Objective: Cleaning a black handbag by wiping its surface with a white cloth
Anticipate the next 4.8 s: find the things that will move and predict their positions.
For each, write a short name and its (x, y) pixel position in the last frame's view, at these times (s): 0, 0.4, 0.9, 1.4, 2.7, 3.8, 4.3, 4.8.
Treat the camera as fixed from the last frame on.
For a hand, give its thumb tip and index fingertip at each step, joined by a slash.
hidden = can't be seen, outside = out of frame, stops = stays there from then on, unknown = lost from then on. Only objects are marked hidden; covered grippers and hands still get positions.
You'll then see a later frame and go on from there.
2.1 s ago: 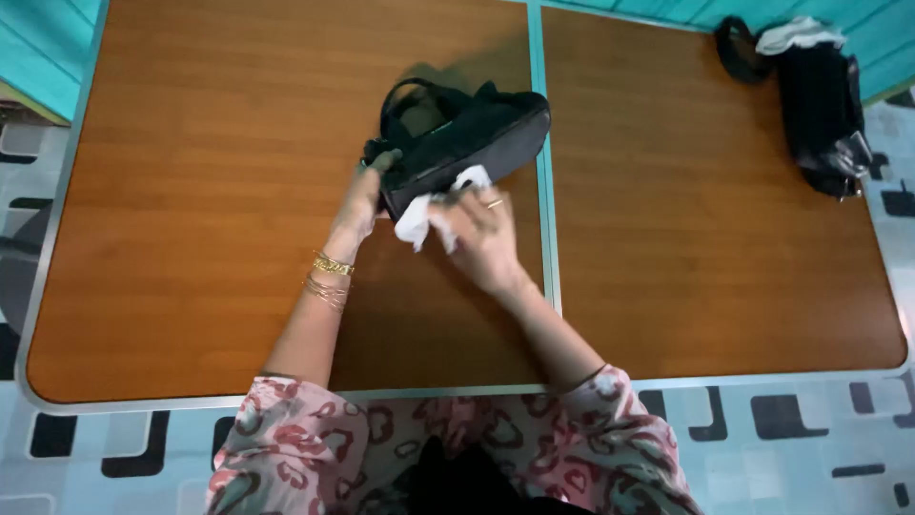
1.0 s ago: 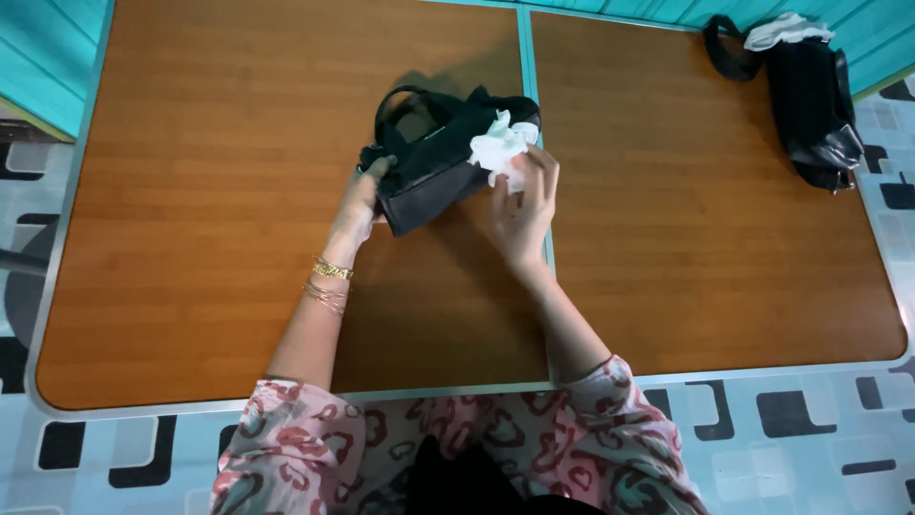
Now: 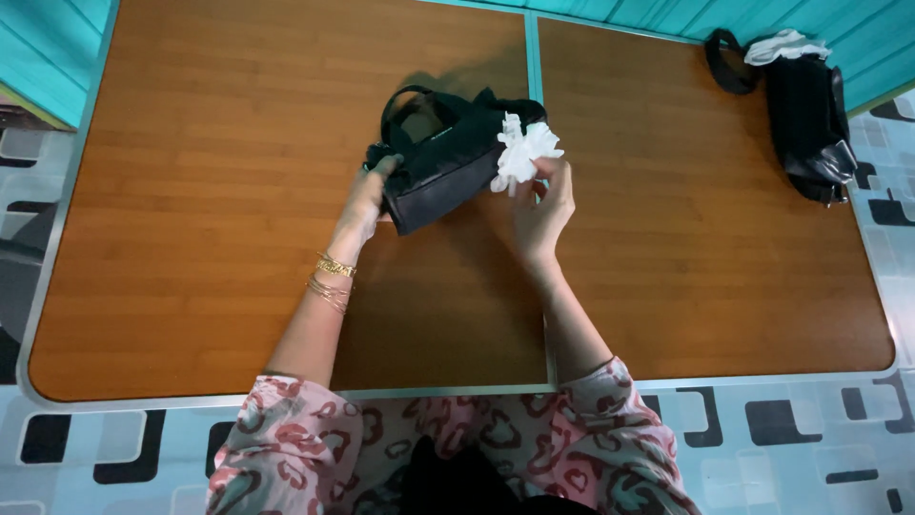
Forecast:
crumpled white wiping cloth: (525, 150) (515, 168) (434, 219) (498, 185) (523, 172) (441, 208) (462, 216) (541, 152)
right hand: (533, 179)/(538, 163) (530, 201)/(534, 152) (448, 222)/(440, 214) (521, 183)/(515, 178) (538, 185)/(543, 165) (452, 222)/(449, 198) (473, 219)/(477, 214) (545, 187)/(552, 146)

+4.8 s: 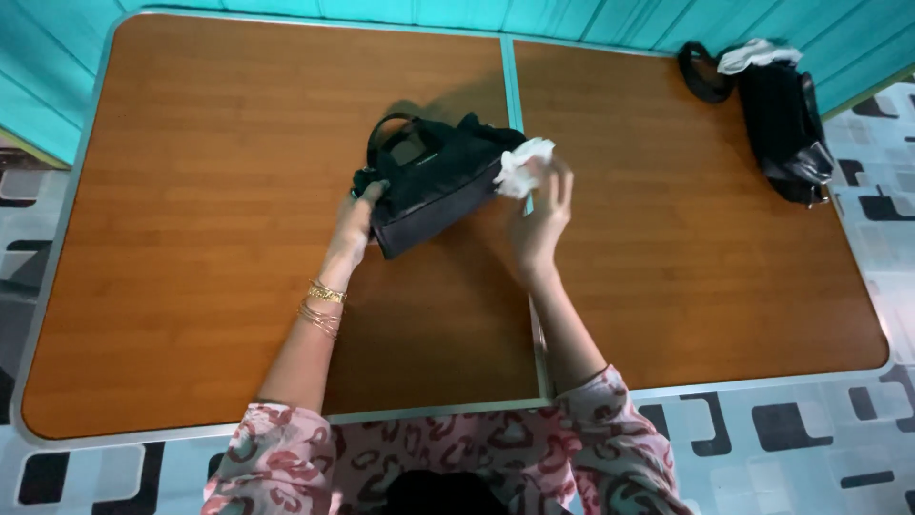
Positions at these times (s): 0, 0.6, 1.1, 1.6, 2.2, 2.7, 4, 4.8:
black handbag with two handles and logo plate: (439, 180) (444, 175) (444, 174) (442, 173) (445, 179) (455, 193) (457, 209) (450, 194)
crumpled white wiping cloth: (522, 166) (533, 157) (427, 218) (437, 237) (536, 167) (439, 211) (544, 154) (440, 208)
left hand: (395, 174)/(389, 179) (395, 173)/(390, 183) (383, 171)/(378, 181) (386, 175)/(381, 185) (402, 178)/(394, 188) (399, 176)/(386, 183) (430, 193)/(415, 182) (408, 177)/(388, 174)
right hand: (529, 200)/(532, 159) (544, 183)/(545, 161) (425, 236)/(417, 228) (436, 250)/(439, 232) (532, 195)/(541, 154) (449, 228)/(435, 225) (547, 185)/(542, 160) (441, 233)/(437, 237)

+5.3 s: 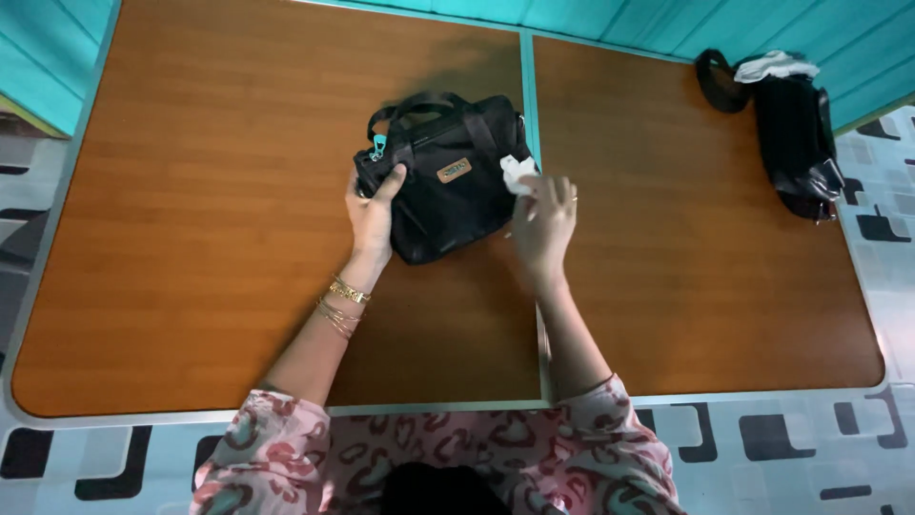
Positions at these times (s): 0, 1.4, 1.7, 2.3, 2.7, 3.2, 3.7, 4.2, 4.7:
black handbag with two handles and logo plate: (449, 177) (447, 170) (444, 167) (438, 159) (444, 164) (447, 163) stops
crumpled white wiping cloth: (519, 173) (502, 190) (546, 178) (420, 262) (510, 199) (449, 242) (531, 185) (464, 219) (459, 237)
left hand: (411, 159)/(392, 158) (400, 160)/(387, 162) (398, 159)/(385, 160) (393, 150)/(383, 162) (394, 156)/(385, 167) (399, 158)/(394, 178) (404, 174)/(400, 188) stops
right hand: (535, 200)/(523, 187) (503, 207)/(501, 178) (564, 192)/(559, 178) (429, 259)/(431, 241) (522, 200)/(532, 180) (464, 238)/(466, 224) (536, 192)/(549, 176) (464, 232)/(463, 221) (462, 230)/(473, 215)

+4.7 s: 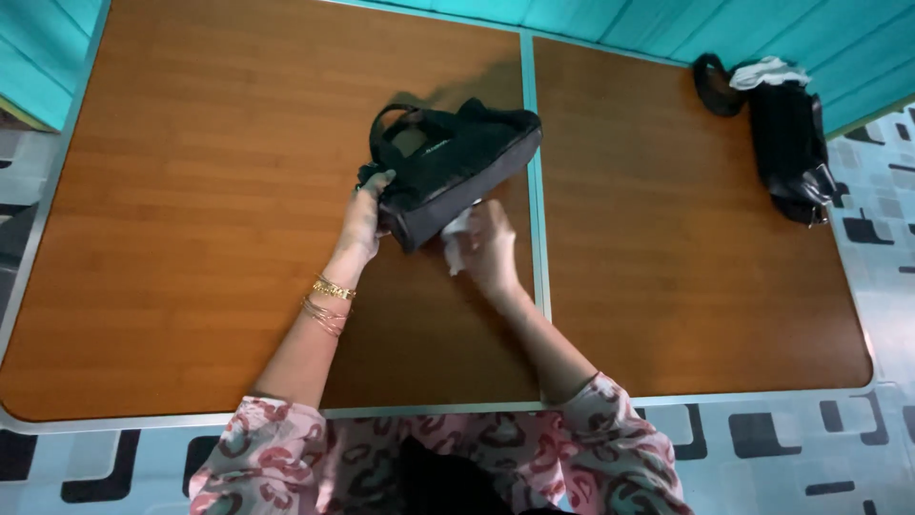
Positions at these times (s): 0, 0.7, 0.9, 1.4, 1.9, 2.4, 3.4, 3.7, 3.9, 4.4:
black handbag with two handles and logo plate: (450, 167) (454, 172) (454, 171) (455, 173) (445, 166) (464, 158) (432, 161) (434, 163) (441, 159) (427, 148)
crumpled white wiping cloth: (457, 239) (540, 184) (485, 214) (533, 184) (456, 225) (525, 190) (492, 223) (504, 199) (480, 208) (488, 205)
left hand: (395, 172)/(393, 186) (405, 171)/(396, 180) (405, 170)/(397, 182) (407, 170)/(399, 183) (396, 167)/(391, 179) (414, 144)/(404, 151) (428, 196)/(428, 202) (456, 206)/(455, 215) (464, 215)/(466, 209) (454, 200)/(418, 174)
right hand: (460, 233)/(472, 217) (543, 191)/(559, 164) (495, 219)/(491, 196) (540, 200)/(559, 176) (463, 236)/(467, 215) (532, 207)/(533, 179) (491, 256)/(498, 224) (509, 198)/(503, 196) (477, 232)/(470, 222) (488, 213)/(481, 209)

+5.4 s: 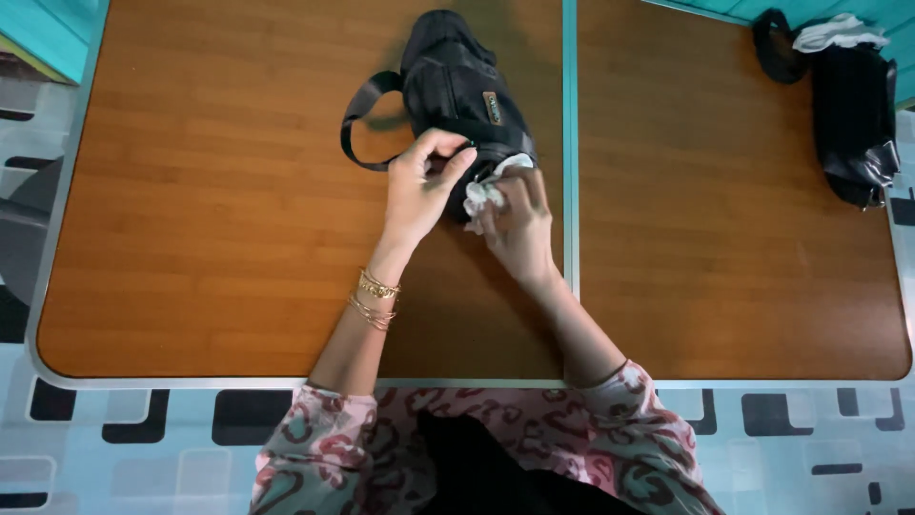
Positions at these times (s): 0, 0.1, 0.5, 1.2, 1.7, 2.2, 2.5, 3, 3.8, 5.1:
black handbag with two handles and logo plate: (463, 107) (465, 106) (468, 111) (469, 114) (469, 125) (472, 115) (469, 126) (475, 117) (512, 176) (508, 170)
crumpled white wiping cloth: (490, 190) (489, 192) (493, 203) (501, 214) (591, 189) (529, 185) (516, 196) (510, 183) (616, 150) (555, 158)
left hand: (471, 151)/(463, 139) (472, 148)/(464, 141) (487, 156)/(477, 147) (493, 162)/(481, 154) (496, 164)/(489, 162) (495, 164)/(478, 143) (419, 180)/(441, 125) (445, 140)/(403, 126) (484, 186)/(469, 120) (460, 128)/(455, 138)
right hand: (489, 199)/(497, 190) (484, 197)/(500, 186) (489, 201)/(511, 201) (497, 206)/(519, 196) (589, 185)/(602, 191) (519, 201)/(533, 173) (519, 208)/(520, 186) (496, 200)/(512, 164) (591, 146)/(603, 130) (552, 151)/(571, 162)

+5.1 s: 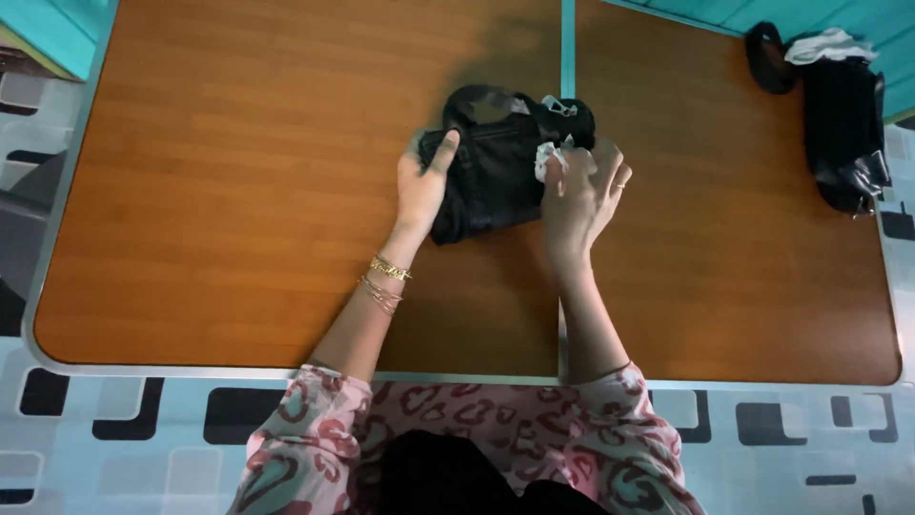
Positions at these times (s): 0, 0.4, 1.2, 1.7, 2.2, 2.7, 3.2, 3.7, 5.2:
black handbag with two handles and logo plate: (505, 170) (510, 163) (485, 144) (481, 135) (480, 134) (473, 129) (471, 133) (468, 140) (480, 142)
crumpled white wiping cloth: (550, 159) (472, 172) (583, 127) (505, 154) (476, 165) (545, 145) (529, 153) (464, 213) (464, 187)
left hand: (458, 128)/(453, 139) (451, 131)/(448, 142) (418, 124)/(420, 141) (408, 120)/(414, 131) (411, 117)/(415, 133) (437, 122)/(418, 127) (430, 129)/(412, 127) (406, 141)/(410, 141) (418, 134)/(399, 135)
right hand: (548, 152)/(566, 164) (477, 200)/(487, 213) (597, 161)/(581, 140) (505, 187)/(482, 176) (494, 185)/(484, 185) (575, 153)/(557, 154) (530, 170)/(533, 162) (460, 219)/(466, 215) (466, 220)/(454, 198)

